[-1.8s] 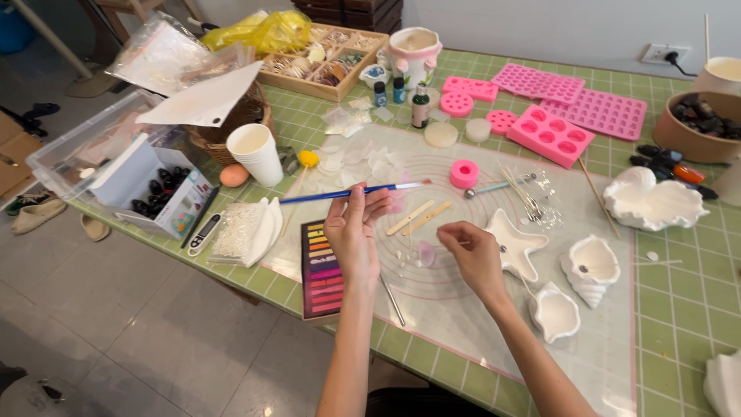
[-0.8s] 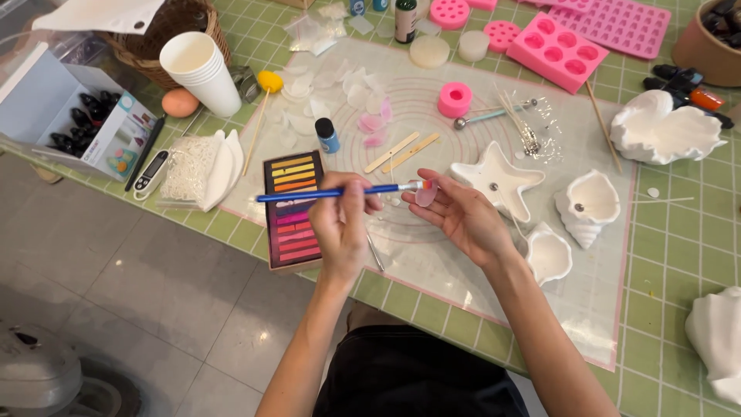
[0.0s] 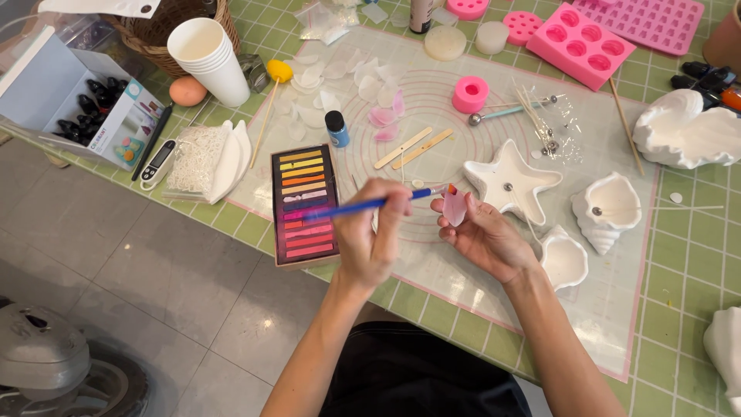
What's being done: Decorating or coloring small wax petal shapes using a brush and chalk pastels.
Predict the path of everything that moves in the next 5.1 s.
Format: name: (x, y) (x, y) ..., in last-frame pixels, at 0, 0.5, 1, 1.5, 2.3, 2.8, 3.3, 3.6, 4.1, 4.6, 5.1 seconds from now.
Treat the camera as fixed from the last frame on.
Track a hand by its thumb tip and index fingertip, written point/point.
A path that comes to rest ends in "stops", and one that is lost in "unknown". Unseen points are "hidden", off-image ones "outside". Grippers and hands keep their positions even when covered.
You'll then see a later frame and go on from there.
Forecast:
blue paintbrush: (377, 203) (393, 238) (416, 225) (417, 192) (413, 216) (413, 204) (420, 200) (429, 208) (423, 217) (413, 221) (372, 181)
translucent pink-tinted wax petal: (455, 207) (459, 209) (467, 200) (481, 198) (477, 194) (474, 199) (471, 199) (466, 198) stops
left hand: (398, 191)/(406, 198) (425, 222)/(424, 227) (451, 216)/(449, 218) (443, 186)/(448, 199) (449, 200)/(444, 201) (443, 192)/(440, 195) (451, 191)/(444, 197) (460, 203)/(449, 207) (459, 212)/(446, 213) (452, 208)/(442, 213) (390, 172)/(404, 185)
right hand: (474, 192)/(444, 194) (479, 193)/(452, 194) (488, 191)/(460, 192) (503, 185)/(470, 184) (500, 187)/(469, 177) (493, 191)/(467, 179) (493, 193)/(465, 187) (487, 193)/(463, 185) (490, 191)/(463, 183) (488, 194)/(461, 189) (465, 208)/(466, 171)

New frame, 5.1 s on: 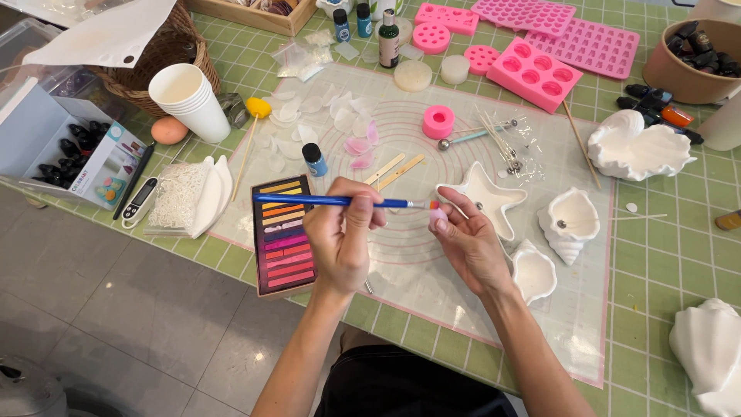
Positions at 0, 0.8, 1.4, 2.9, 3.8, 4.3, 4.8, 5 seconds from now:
blue paintbrush: (347, 202) (402, 215) (267, 180) (255, 42) (262, 139) (282, 97) (402, 184) (406, 180)
translucent pink-tinted wax petal: (438, 218) (435, 217) hidden (390, 132) (380, 138) stops
left hand: (363, 192)/(377, 204) (425, 210)/(415, 218) (279, 168)/(299, 180) (259, 23)/(270, 54) (273, 127)/(273, 125) (301, 116)/(294, 113) (401, 212)/(405, 200) (408, 213)/(413, 197)
right hand: (438, 223)/(438, 190) (435, 227)/(438, 192) (446, 192)/(431, 174) (398, 133)/(399, 134) (381, 125)/(387, 128) (397, 134)/(381, 143) (425, 197)/(411, 206) (434, 205)/(411, 196)

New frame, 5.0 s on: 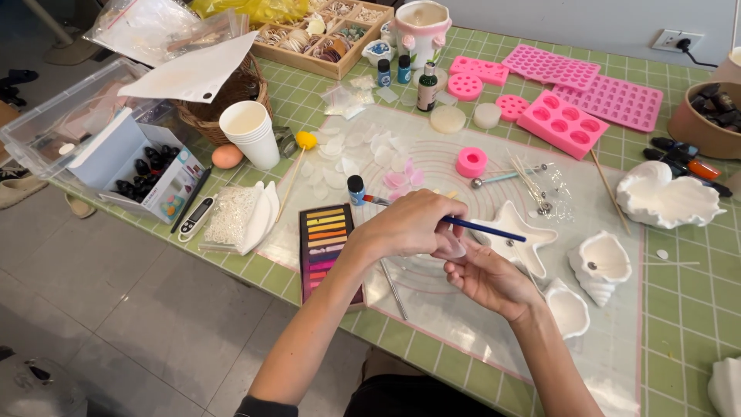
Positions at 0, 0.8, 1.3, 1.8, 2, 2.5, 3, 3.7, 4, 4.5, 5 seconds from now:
blue paintbrush: (445, 219) (437, 211) (434, 203) (346, 174) (281, 217) (294, 255) (308, 249) (305, 248) (295, 246) (352, 237) (391, 242)
translucent wax petal: (452, 247) (478, 217) (462, 225) (455, 227) (438, 241) (431, 255) (430, 260) (429, 262) (428, 263) (435, 260) (437, 260)
left hand: (445, 251)/(450, 236) (461, 225)/(451, 220) (463, 209)/(451, 206) (364, 174)/(380, 178) (290, 206)/(304, 211) (301, 244)/(297, 253) (321, 239)/(323, 248) (316, 237)/(318, 247) (306, 237)/(307, 246) (370, 231)/(374, 241) (412, 233)/(410, 242)
right hand: (467, 244)/(445, 234) (491, 232)/(467, 234) (492, 225)/(466, 217) (473, 227)/(454, 218) (455, 242)/(436, 233) (448, 255)/(434, 255) (447, 258)/(429, 251) (445, 261)/(426, 254) (446, 260)/(426, 256) (451, 258)/(431, 250) (454, 256)/(435, 248)

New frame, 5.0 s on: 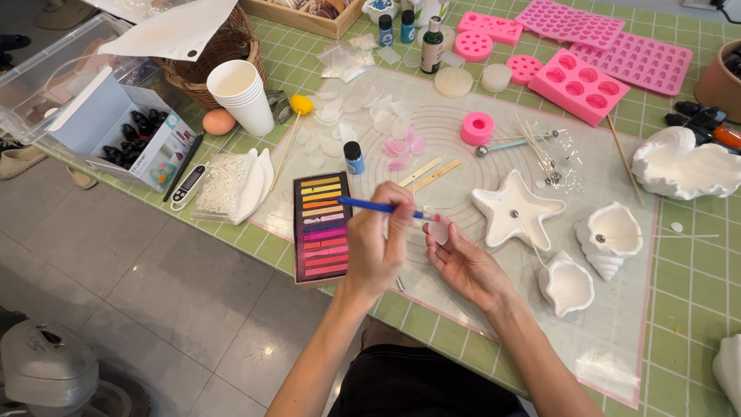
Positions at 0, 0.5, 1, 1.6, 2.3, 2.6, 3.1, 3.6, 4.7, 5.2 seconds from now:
blue paintbrush: (388, 208) (409, 220) (402, 214) (404, 222) (406, 223) (412, 224) (401, 225) (413, 229) (410, 223) (414, 215)
left hand: (409, 198)/(408, 209) (433, 217)/(428, 226) (426, 210)/(421, 218) (428, 216)/(426, 226) (426, 216)/(421, 223) (433, 219)/(427, 227) (425, 219)/(419, 225) (432, 226)/(428, 230) (430, 220)/(422, 221) (431, 212)/(422, 214)
right hand: (456, 227)/(436, 219) (455, 228)/(435, 222) (442, 243)/(429, 225) (438, 245)/(432, 224) (441, 246)/(434, 226) (441, 245)/(435, 224) (443, 241)/(438, 223) (444, 242)/(439, 222) (443, 239)/(440, 220) (444, 236)/(442, 218)

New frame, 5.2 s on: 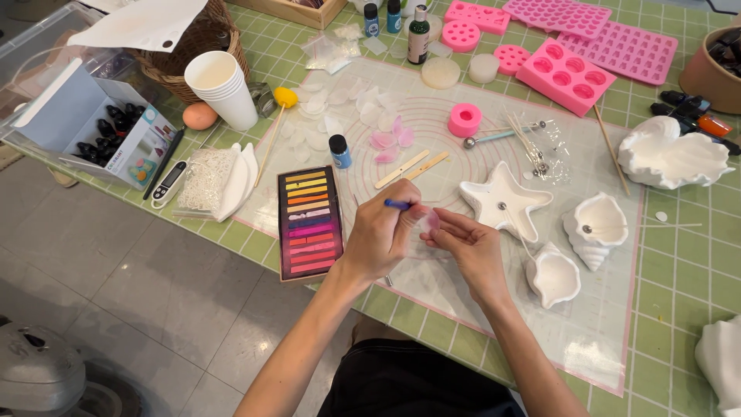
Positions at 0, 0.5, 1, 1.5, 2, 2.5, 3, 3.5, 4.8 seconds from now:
blue paintbrush: (408, 208) (413, 218) (406, 210) (413, 207) (405, 205) (405, 206) (402, 204) (411, 218) (423, 227)
left hand: (425, 205)/(415, 208) (435, 218)/(426, 222) (427, 207)/(418, 213) (429, 208)/(424, 215) (431, 206)/(422, 213) (430, 208)/(426, 218) (427, 208)/(422, 216) (430, 217)/(425, 221) (445, 228)/(432, 227)

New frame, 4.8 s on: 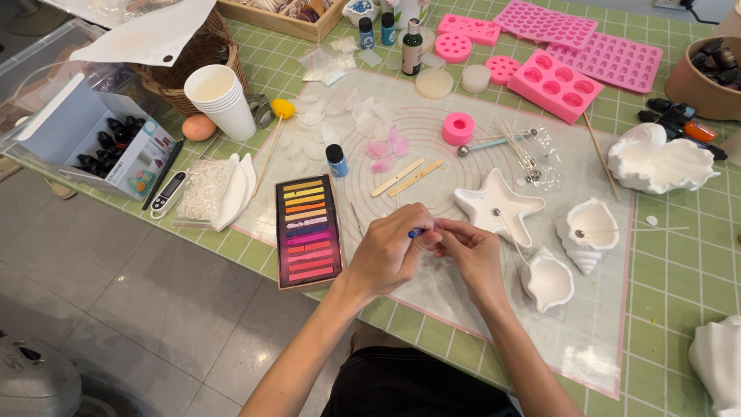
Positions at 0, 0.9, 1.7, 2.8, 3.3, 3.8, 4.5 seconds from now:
blue paintbrush: (418, 233) (367, 198) (398, 205) (401, 199) (423, 203) (417, 202) (397, 200)
translucent wax petal: (435, 235) (436, 224) (430, 221) stops
left hand: (439, 233)/(426, 233) (377, 197)/(379, 197) (405, 205)/(408, 206) (412, 198)/(410, 197) (426, 212)/(427, 203) (416, 214)/(421, 203) (411, 195)/(407, 197)

